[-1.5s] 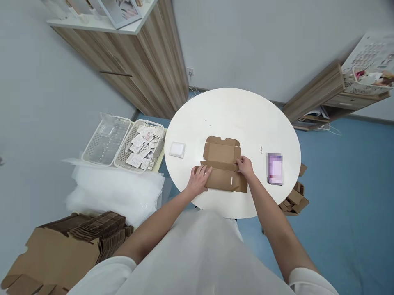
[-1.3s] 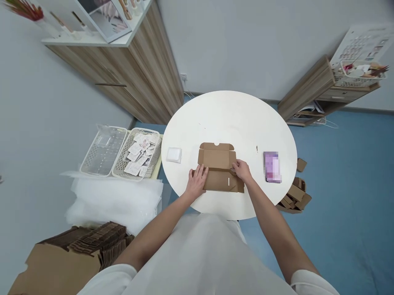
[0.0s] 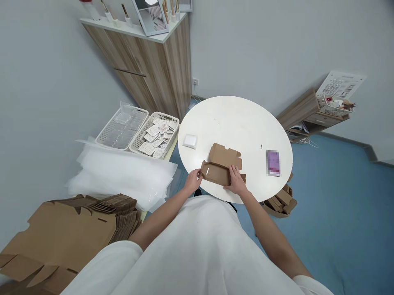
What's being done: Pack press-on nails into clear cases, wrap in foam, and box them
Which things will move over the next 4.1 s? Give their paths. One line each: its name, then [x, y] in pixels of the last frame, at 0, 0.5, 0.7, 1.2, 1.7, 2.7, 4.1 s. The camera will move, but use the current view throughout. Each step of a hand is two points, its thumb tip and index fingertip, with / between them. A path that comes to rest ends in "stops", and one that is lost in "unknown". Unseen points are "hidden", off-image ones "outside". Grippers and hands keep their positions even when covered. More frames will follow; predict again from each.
brown cardboard mailer box: [221, 167] [222, 168] [222, 168] [220, 169] [220, 167] [232, 167] [236, 162]
left hand: [201, 178]/[201, 171] [214, 179]/[208, 169] [210, 174]/[208, 170] [206, 174]/[205, 171] [214, 187]/[211, 162] [227, 187]/[222, 163] [212, 180]/[211, 172]
right hand: [225, 187]/[230, 166] [223, 188]/[229, 167] [222, 190]/[228, 167] [221, 192]/[227, 167] [223, 188]/[229, 167] [243, 180]/[243, 182] [248, 186]/[249, 179]

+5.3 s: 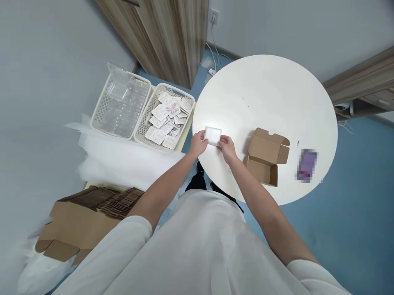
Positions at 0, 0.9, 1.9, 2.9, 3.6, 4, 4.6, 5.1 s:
brown cardboard mailer box: [265, 158] [265, 158] [263, 161] [260, 161] [260, 171] [257, 168] [252, 167] [258, 170]
white foam-wrapped nail case: [213, 136] [279, 167] [277, 189] [283, 191] [283, 191] hidden hidden hidden
left hand: [206, 140]/[206, 131] [261, 166]/[262, 154] [253, 180]/[255, 171] [251, 169]/[255, 159] [256, 165]/[249, 170] [259, 174]/[249, 164] [244, 173]/[238, 162] [254, 182]/[251, 166]
right hand: [219, 142]/[220, 137] [279, 171]/[281, 163] [277, 180]/[282, 171] [284, 172]/[285, 157] [296, 175]/[278, 169] [279, 176]/[273, 168] [272, 181]/[272, 172] [275, 189]/[278, 173]

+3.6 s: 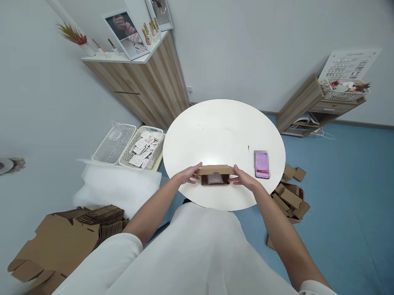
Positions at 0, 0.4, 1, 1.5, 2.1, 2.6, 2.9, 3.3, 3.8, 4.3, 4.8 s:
brown cardboard mailer box: [216, 174] [216, 173] [215, 175] [215, 173] [215, 171] [215, 171] [217, 170] [217, 171] [215, 167] [212, 168] [196, 168]
left hand: [201, 164]/[204, 173] [209, 174]/[206, 169] [203, 178]/[199, 170] [206, 181]/[204, 169] [204, 171]/[203, 162] [203, 173]/[204, 162] [202, 167]/[204, 162] [202, 165]/[205, 164] [203, 165]/[203, 162] [198, 167]/[199, 167] [186, 173]/[182, 168]
right hand: [235, 166]/[228, 168] [229, 174]/[228, 170] [229, 181]/[231, 175] [227, 186]/[230, 172] [230, 167]/[228, 169] [230, 171]/[229, 166] [230, 170]/[230, 165] [231, 168]/[229, 164] [231, 168]/[230, 163] [224, 169]/[225, 166] [206, 175]/[209, 172]

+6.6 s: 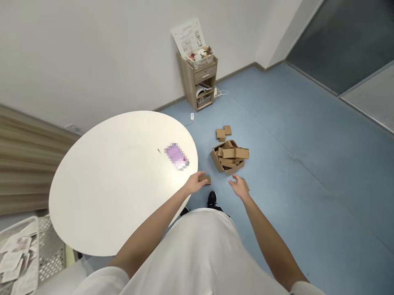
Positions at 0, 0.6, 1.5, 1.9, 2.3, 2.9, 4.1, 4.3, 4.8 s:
card of pink press-on nails: hidden hidden hidden hidden [11, 252] [16, 251] [58, 251] [82, 241] [103, 230]
left hand: [207, 182]/[206, 174] [124, 231]/[126, 222] outside outside [18, 266]/[18, 257] [13, 263]/[18, 252] [57, 270]/[39, 256] [86, 253]/[71, 235] [101, 244]/[86, 222]
right hand: [230, 182]/[232, 175] [134, 213]/[138, 205] [56, 272]/[64, 263] outside/[11, 292] [17, 256]/[25, 238] [27, 253]/[33, 238] [57, 261]/[71, 246] [79, 253]/[88, 241] [111, 239]/[110, 215]

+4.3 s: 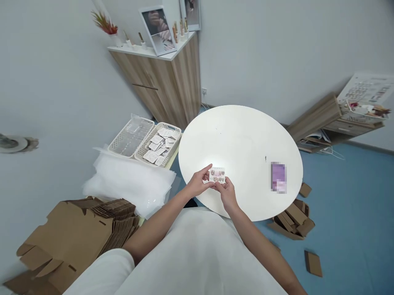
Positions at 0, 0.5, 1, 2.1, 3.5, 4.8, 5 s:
card of pink press-on nails: [217, 175] [223, 180] [206, 172] [194, 169] [191, 163] [190, 154] [190, 154]
left hand: [214, 184]/[213, 165] [218, 186]/[217, 164] [200, 177]/[203, 168] [189, 174]/[191, 169] [187, 172]/[185, 162] [184, 164]/[183, 156] [183, 166]/[182, 159]
right hand: [216, 182]/[217, 178] [226, 191]/[231, 175] [207, 182]/[214, 169] [195, 176]/[200, 164] [191, 171]/[197, 163] [191, 167]/[198, 159] [193, 174]/[198, 166]

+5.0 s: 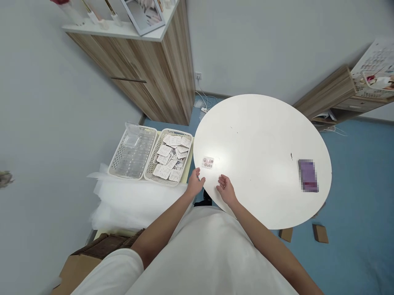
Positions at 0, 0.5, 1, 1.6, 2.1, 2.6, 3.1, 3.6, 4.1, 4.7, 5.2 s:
left hand: [203, 178]/[199, 169] [208, 189]/[207, 183] [213, 215]/[209, 207] [167, 286]/[162, 271] outside/[132, 288] [140, 249]/[138, 237] [149, 187]/[145, 181] [140, 175]/[135, 171] stops
right hand: [218, 187]/[221, 176] [223, 200]/[220, 194] [225, 207]/[222, 202] [184, 251]/[183, 240] [147, 273]/[150, 262] [153, 226]/[154, 218] [154, 176]/[153, 172] [143, 172]/[141, 167] [142, 169]/[135, 164] [145, 169]/[134, 166] [141, 172]/[134, 168]

